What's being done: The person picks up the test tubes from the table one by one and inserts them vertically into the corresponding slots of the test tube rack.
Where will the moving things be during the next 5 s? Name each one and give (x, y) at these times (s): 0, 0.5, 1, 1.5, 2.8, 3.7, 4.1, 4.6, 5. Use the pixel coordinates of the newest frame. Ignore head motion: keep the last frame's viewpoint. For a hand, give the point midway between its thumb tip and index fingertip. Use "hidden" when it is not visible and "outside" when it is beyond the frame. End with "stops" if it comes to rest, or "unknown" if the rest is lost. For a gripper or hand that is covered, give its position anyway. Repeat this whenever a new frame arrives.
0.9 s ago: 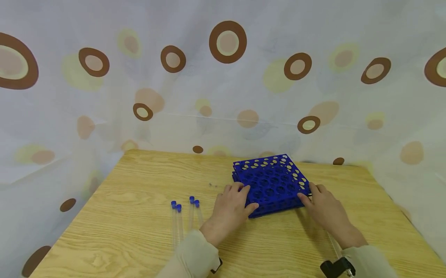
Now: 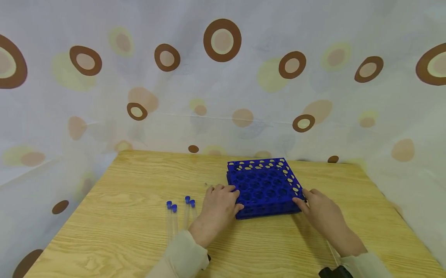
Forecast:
blue plastic test tube rack: (265, 188) (264, 192) (263, 198) (262, 203) (262, 213) stops
left hand: (246, 197) (242, 200) (239, 205) (236, 211) (234, 220) (238, 218) unknown
right hand: (300, 194) (298, 203) (299, 212) (299, 217) (301, 232) (303, 228) (316, 218) (338, 213) (342, 215)

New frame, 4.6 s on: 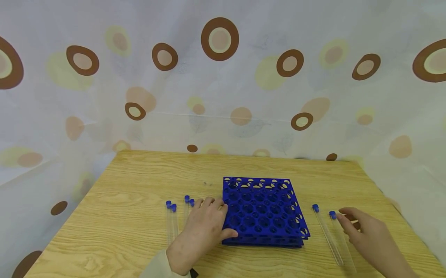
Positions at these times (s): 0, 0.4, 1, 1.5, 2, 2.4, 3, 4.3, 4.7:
clear test tube with blue cap: (343, 243) (343, 243) (343, 243) (339, 241) (342, 241) (342, 239) (339, 230) (323, 209) (321, 205)
right hand: (337, 210) (341, 212) (340, 222) (335, 228) (339, 229) (340, 227) (334, 213) (328, 196) (326, 198)

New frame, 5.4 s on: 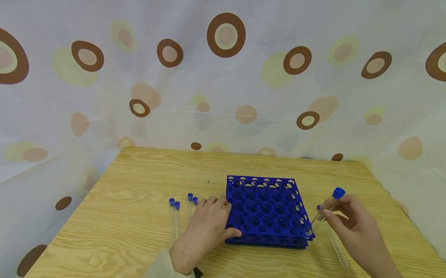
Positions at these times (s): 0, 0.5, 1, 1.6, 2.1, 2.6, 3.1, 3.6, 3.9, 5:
clear test tube with blue cap: (323, 212) (319, 217) (315, 221) (312, 223) stops
right hand: (326, 206) (323, 211) (318, 214) (314, 216) (314, 217) (317, 219) (334, 208) (336, 210) (334, 212) (327, 222)

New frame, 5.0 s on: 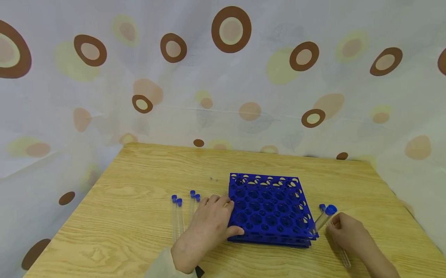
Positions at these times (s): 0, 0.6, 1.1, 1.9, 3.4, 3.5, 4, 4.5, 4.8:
clear test tube with blue cap: (336, 237) (336, 238) (331, 233) (329, 215) (321, 198) (320, 199) (315, 202) (312, 205) (312, 206)
right hand: (331, 222) (332, 221) (327, 219) (327, 200) (325, 194) (324, 195) (319, 197) (316, 201) (315, 203)

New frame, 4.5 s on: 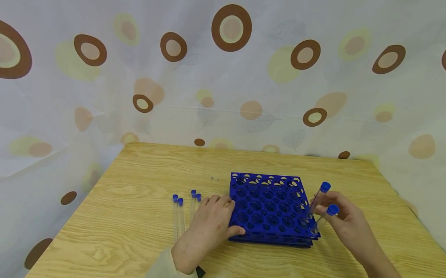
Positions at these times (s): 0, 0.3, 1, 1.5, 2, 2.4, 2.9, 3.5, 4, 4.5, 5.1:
clear test tube with blue cap: (199, 198) (199, 198) (199, 198) (199, 198) (199, 198) (199, 198) (199, 198) (199, 198) (199, 198) (199, 198) (205, 223)
right hand: (318, 201) (316, 203) (317, 205) (319, 207) (320, 222) (316, 230) stops

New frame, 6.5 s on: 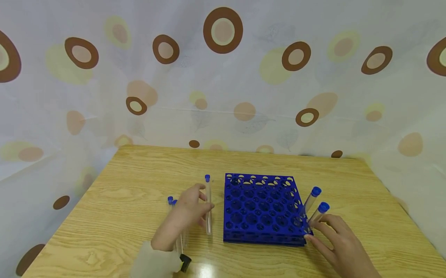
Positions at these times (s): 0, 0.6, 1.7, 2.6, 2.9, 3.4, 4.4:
clear test tube with blue cap: (208, 205) (221, 193) (277, 196) (294, 207) (296, 210) (297, 215) (296, 221)
left hand: (217, 193) (230, 182) (285, 190) (300, 204) (301, 204) (302, 211) (299, 216)

